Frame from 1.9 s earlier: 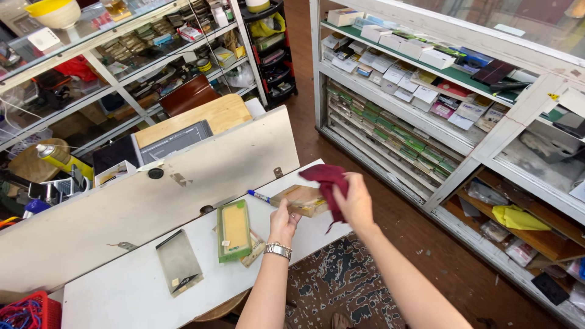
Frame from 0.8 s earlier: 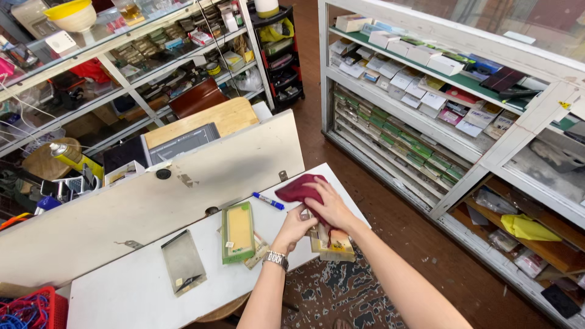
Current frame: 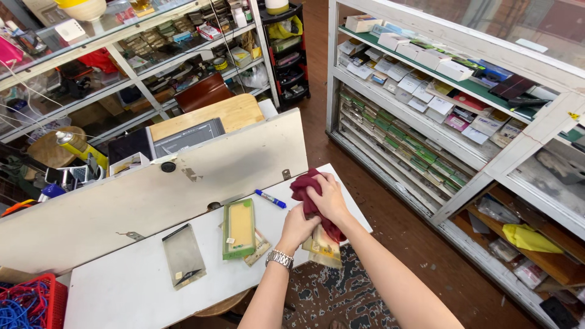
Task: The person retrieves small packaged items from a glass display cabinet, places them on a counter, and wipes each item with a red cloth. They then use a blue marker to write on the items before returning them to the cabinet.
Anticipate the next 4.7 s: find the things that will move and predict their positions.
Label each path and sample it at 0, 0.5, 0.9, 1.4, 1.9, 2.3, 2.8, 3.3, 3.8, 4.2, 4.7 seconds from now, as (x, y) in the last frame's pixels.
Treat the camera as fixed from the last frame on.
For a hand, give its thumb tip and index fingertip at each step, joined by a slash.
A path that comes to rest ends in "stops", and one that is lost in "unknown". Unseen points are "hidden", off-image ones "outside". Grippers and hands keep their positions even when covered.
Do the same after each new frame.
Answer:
dark red cloth: (311, 192) (320, 199) (329, 196) (341, 201) (336, 199) (305, 217) (289, 200) (207, 249) (252, 219) (261, 235) (302, 208)
pink phone case in clear yellowish packaging: (324, 239) (315, 238) (313, 222) (326, 222) (318, 215) (280, 210) (238, 228) (188, 252) (191, 249) (186, 251) (186, 251)
yellow phone case in green packaging: (239, 228) (239, 228) (239, 228) (239, 228) (239, 228) (239, 228) (239, 228) (239, 228) (239, 228) (239, 220) (256, 197)
left hand: (319, 216)/(315, 207) (308, 216)/(312, 203) (301, 211)/(303, 197) (319, 208)/(313, 199) (314, 204)/(309, 193) (267, 203)/(267, 197) (216, 227)/(220, 223) (167, 249)/(167, 245) (195, 233)/(185, 228) (241, 231)/(242, 229) (250, 211)/(256, 207)
right hand: (309, 190)/(311, 179) (320, 184)/(325, 182) (332, 184)/(334, 181) (339, 190)/(348, 183) (334, 191)/(345, 180) (300, 212)/(299, 203) (286, 192)/(295, 186) (200, 235)/(208, 229) (249, 208)/(259, 202) (260, 222)/(270, 219) (297, 200)/(307, 193)

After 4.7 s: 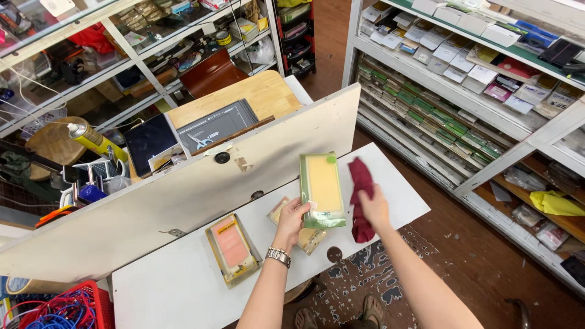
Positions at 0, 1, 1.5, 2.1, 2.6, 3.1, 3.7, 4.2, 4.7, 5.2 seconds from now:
dark red cloth: (361, 197) (370, 178) (396, 170) (381, 184) (347, 181) (337, 185) (339, 185) (335, 210) stops
yellow phone case in green packaging: (322, 190) (348, 180) (377, 212) (364, 191) (324, 178) (308, 179) (304, 189) (272, 222) (239, 247) (235, 251)
clear packaging sleeve with yellow sticker: (297, 225) (297, 225) (297, 225) (297, 225) (297, 225) (297, 225) (297, 225) (297, 225) (297, 225) (284, 225)
yellow phone case in white inner tray: (297, 225) (297, 225) (297, 225) (297, 225) (297, 225) (297, 225) (297, 225) (297, 225) (297, 225) (282, 227)
left hand: (309, 205)/(312, 200) (337, 202)/(338, 190) (361, 217)/(361, 209) (355, 201)/(352, 188) (327, 188)/(319, 176) (319, 188)/(310, 178) (309, 199)/(301, 189) (269, 233)/(262, 222) (230, 262)/(224, 251) (274, 235)/(273, 233)
right hand: (357, 190)/(363, 181) (380, 178)/(382, 160) (406, 157)/(410, 155) (385, 175)/(384, 171) (344, 193)/(353, 173) (341, 207)/(346, 192) (347, 199)/(350, 184) (297, 221)/(292, 210) (259, 249)/(255, 234) (299, 252)/(305, 213)

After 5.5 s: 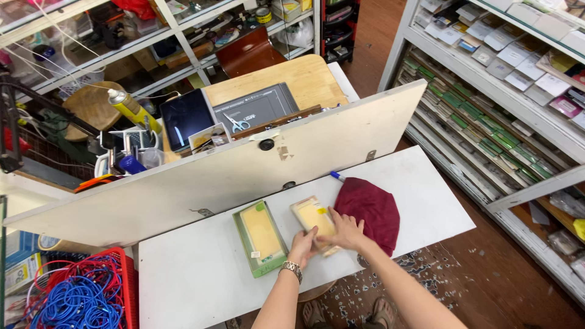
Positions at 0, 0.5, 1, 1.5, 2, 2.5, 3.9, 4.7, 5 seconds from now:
dark red cloth: (370, 212) (367, 215) (366, 191) (400, 181) (392, 194) (386, 199) (376, 193) (382, 222) (351, 196)
clear packaging sleeve with yellow sticker: (315, 224) (320, 198) (327, 193) (359, 200) (356, 204) (376, 211) (375, 211) (358, 223) (347, 220)
yellow phone case in white inner tray: (315, 224) (319, 198) (326, 193) (358, 199) (356, 203) (375, 211) (373, 210) (357, 223) (347, 219)
left hand: (314, 229)/(314, 232) (305, 204)/(310, 204) (331, 196)/(333, 191) (339, 199)/(342, 195) (348, 201)/(349, 196) (362, 213)/(360, 197) (354, 209)/(348, 198) (324, 194)/(319, 192) (307, 189)/(328, 185)
right hand: (321, 239)/(334, 207) (370, 216)/(372, 209) (346, 199)/(351, 189) (416, 162)/(417, 158) (382, 186)/(389, 176) (378, 187)/(378, 168) (361, 193)/(367, 171) (360, 196)/(362, 189) (336, 213)/(334, 188)

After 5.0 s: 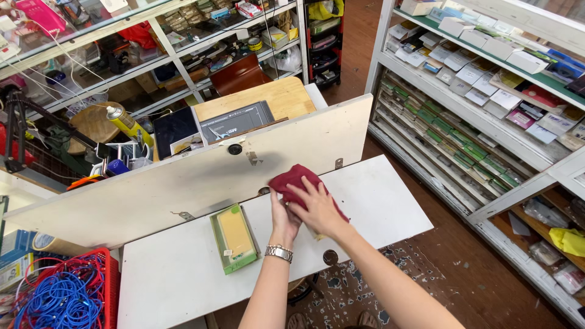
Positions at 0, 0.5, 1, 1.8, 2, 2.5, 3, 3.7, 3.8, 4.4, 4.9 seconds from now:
dark red cloth: (300, 186) (299, 202) (308, 229) (298, 235) (296, 229) (250, 201) (300, 221) stops
clear packaging sleeve with yellow sticker: (294, 206) (288, 212) (288, 218) (249, 210) (237, 207) (230, 200) (250, 212) (239, 199) (243, 197) (236, 201) (233, 202)
yellow phone case in white inner tray: (294, 206) (288, 212) (288, 218) (249, 210) (238, 207) (230, 200) (250, 212) (239, 201) (243, 199) (238, 203) (236, 205)
left hand: (272, 188)/(293, 186) (270, 188)/(283, 183) (280, 204)/(287, 201) (240, 206)/(248, 204) (228, 206)/(234, 204) (248, 207)/(241, 198) (241, 210)/(248, 205) (235, 203)/(243, 191) (239, 205)/(243, 190) (229, 196)/(238, 184) (221, 198)/(237, 184)
right hand: (291, 204)/(291, 184) (321, 226)/(310, 215) (298, 211)/(300, 200) (281, 206)/(278, 204) (289, 231)/(292, 206) (265, 219)/(270, 202) (274, 220)/(276, 214) (277, 213)/(270, 209) (281, 214)/(272, 210) (272, 220)/(258, 214) (272, 220)/(259, 213)

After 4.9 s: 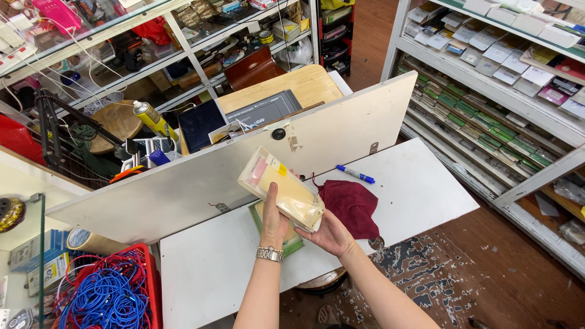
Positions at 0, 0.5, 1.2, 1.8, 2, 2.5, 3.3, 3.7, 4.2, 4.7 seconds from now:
dark red cloth: (350, 207) (350, 207) (350, 207) (350, 207) (350, 207) (338, 161) (357, 196) (343, 200) (339, 156) (335, 158)
clear packaging sleeve with yellow sticker: (282, 189) (253, 178) (275, 222) (270, 224) stops
yellow phone case in white inner tray: (284, 192) (298, 201) (334, 195) (305, 187) (306, 186) (310, 180) (306, 183) (323, 189) (340, 196) (333, 173)
left hand: (273, 184)/(283, 171) (234, 177)/(251, 159) (266, 218)/(251, 217) (297, 180)/(303, 178) (296, 176)/(304, 174) (300, 175)/(305, 174) (310, 180)/(305, 174) (326, 188)/(325, 179) (344, 200)/(343, 185) (337, 191)/(329, 161)
right hand: (320, 206)/(305, 200) (327, 204)/(313, 200) (356, 199)/(351, 198) (340, 180)/(330, 181) (344, 222)/(342, 202) (341, 171)/(340, 158) (359, 183)/(359, 181) (345, 190)/(347, 188) (348, 163)/(350, 157) (339, 148)/(335, 147)

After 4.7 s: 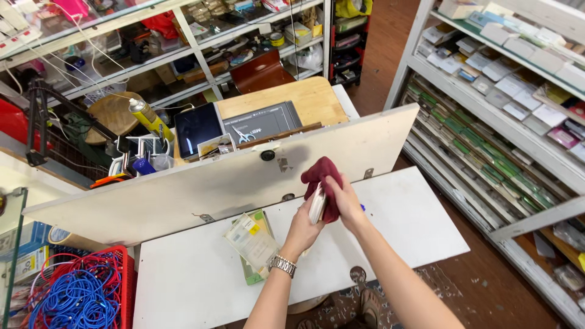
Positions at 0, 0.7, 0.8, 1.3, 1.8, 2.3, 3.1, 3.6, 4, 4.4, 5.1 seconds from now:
dark red cloth: (324, 183) (324, 204) (322, 196) (353, 218) (353, 218) (353, 218) (347, 208) (348, 217) (356, 213) (370, 192) (369, 198)
clear packaging sleeve with yellow sticker: (252, 244) (252, 244) (252, 244) (252, 244) (252, 244) (255, 234) (310, 205) (313, 205) (323, 200) (332, 200) (350, 205)
yellow phone case in white inner tray: (317, 205) (300, 200) (306, 208) (329, 208) (313, 233) (311, 241) (304, 248) stops
left hand: (321, 221)/(317, 188) (298, 196)/(290, 192) (301, 196)/(299, 191) (326, 212)/(318, 197) (306, 241)/(297, 215) (271, 254)/(288, 234) (312, 221)/(311, 188) (330, 222)/(332, 187) (342, 221)/(348, 182) (350, 222)/(348, 179) (364, 227)/(358, 180)
right hand: (328, 176)/(325, 173) (328, 211)/(335, 202) (331, 211)/(340, 203) (326, 221)/(327, 207) (315, 242)/(318, 228) (313, 238)/(316, 234) (360, 201)/(351, 199) (354, 203)/(355, 191) (346, 207)/(341, 199) (375, 196)/(366, 187) (364, 196)/(364, 189)

